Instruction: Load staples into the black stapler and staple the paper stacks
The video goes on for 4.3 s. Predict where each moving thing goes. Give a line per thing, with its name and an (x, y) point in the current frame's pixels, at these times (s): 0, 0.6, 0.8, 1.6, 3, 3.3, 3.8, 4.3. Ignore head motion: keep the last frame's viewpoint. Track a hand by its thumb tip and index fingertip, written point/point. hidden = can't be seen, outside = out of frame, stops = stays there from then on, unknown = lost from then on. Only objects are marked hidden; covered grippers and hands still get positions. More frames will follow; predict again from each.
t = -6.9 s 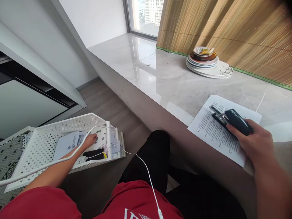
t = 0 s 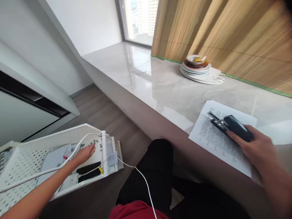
black stapler: (234, 127) (228, 116) (223, 113) (214, 105) (230, 98) (233, 97) (231, 98) (235, 98)
short strip of staples: hidden hidden (184, 130) hidden (224, 81) (226, 84) (225, 96) (227, 96)
right hand: (226, 130)/(232, 127) (223, 121)/(218, 116) (220, 116)/(221, 115) (214, 107)/(214, 101) (232, 99)/(232, 90) (234, 99)/(233, 91) (234, 100)/(231, 90) (236, 99)/(233, 91)

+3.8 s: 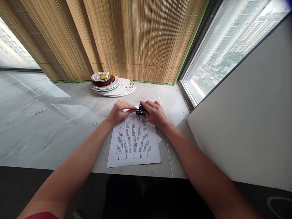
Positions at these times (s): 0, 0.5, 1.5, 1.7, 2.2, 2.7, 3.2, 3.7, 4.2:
black stapler: (142, 109) (145, 109) (134, 112) (126, 123) (131, 119) (132, 116) (132, 115) (134, 115) (134, 116)
left hand: (137, 111)/(138, 109) (136, 111)/(137, 109) (125, 100)/(129, 102) (119, 98)/(124, 100) (99, 119)/(97, 118) (112, 106)/(112, 105) (117, 102)/(118, 105) (127, 109)/(130, 111) (122, 101)/(126, 103)
right hand: (144, 109)/(138, 102) (145, 108)/(140, 103) (137, 113)/(130, 103) (129, 124)/(122, 116) (129, 122)/(125, 112) (134, 119)/(128, 110) (139, 120)/(139, 114) (149, 114)/(145, 114) (147, 115)/(143, 114)

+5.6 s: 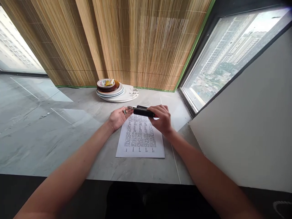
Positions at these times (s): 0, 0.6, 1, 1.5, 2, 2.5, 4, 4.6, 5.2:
black stapler: (143, 111) (142, 125) (144, 125) (144, 125) (144, 125) (144, 118) (148, 117) (151, 116) (156, 114)
short strip of staples: (125, 112) hidden hidden hidden hidden (168, 107) stops
short strip of staples: (112, 113) (112, 113) (112, 113) (116, 111) (120, 109) (125, 106) (134, 118) (136, 117) hidden
left hand: (126, 108)/(130, 106) (136, 113)/(134, 102) (136, 114)/(136, 104) (117, 109)/(121, 102) (116, 111)/(118, 108) (126, 103)/(126, 106) (137, 121)/(137, 118) (137, 120)/(138, 117) (135, 118)/(134, 116)
right hand: (149, 114)/(146, 112) (139, 127)/(135, 119) (137, 125)/(128, 117) (157, 107)/(152, 101) (158, 107)/(155, 108) (142, 122)/(142, 116) (143, 120)/(143, 115) (144, 119)/(145, 113) (149, 117)/(149, 111)

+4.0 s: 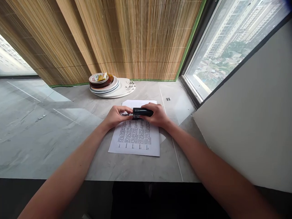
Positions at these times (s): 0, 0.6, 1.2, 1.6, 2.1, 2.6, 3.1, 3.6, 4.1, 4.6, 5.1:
black stapler: (142, 113) (145, 111) (149, 110) (140, 121) (171, 91) (154, 103) (148, 106) (146, 110) (144, 107) (137, 109) (139, 110)
stack of printed paper: (136, 129) (136, 129) (136, 129) (136, 129) (140, 130) (136, 160) (132, 156) (124, 152) (138, 150) (132, 149) (132, 149)
left hand: (134, 117)/(134, 113) (134, 116)/(135, 113) (130, 114)/(130, 112) (136, 122)/(133, 112) (137, 119)/(136, 113) (131, 145)/(134, 153) (133, 119)/(131, 116) (142, 119)/(141, 111) (146, 129)/(150, 120) (145, 133)/(149, 120) (143, 134)/(145, 121)
right hand: (140, 116)/(140, 110) (141, 114)/(142, 108) (146, 112)/(147, 105) (138, 122)/(137, 115) (167, 91)/(171, 87) (151, 104)/(153, 98) (148, 109)/(149, 102) (146, 114)/(146, 107) (147, 109)/(143, 104) (148, 106)/(141, 104) (147, 107)/(140, 102)

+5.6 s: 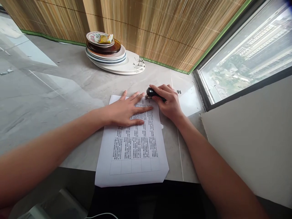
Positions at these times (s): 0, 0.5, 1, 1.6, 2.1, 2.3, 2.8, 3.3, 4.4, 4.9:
black stapler: (154, 94) (151, 95) (151, 95) (151, 95) (150, 96) (148, 96) (162, 91) (162, 90) stops
left hand: (145, 125)/(149, 108) (145, 126)/(150, 108) (145, 124)/(152, 108) (146, 124)/(153, 109) (145, 125)/(153, 109) (145, 124)/(152, 108) (141, 113)/(148, 101) (141, 110)/(146, 102) (141, 110)/(145, 100) (141, 104)/(143, 98)
right hand: (155, 96)/(148, 83) (153, 96)/(145, 87) (153, 97)/(146, 89) (153, 96)/(147, 89) (153, 97)/(145, 91) (151, 99)/(143, 93) (164, 90)/(160, 80) (162, 93)/(164, 78) (162, 93)/(163, 86) (161, 91)/(164, 82)

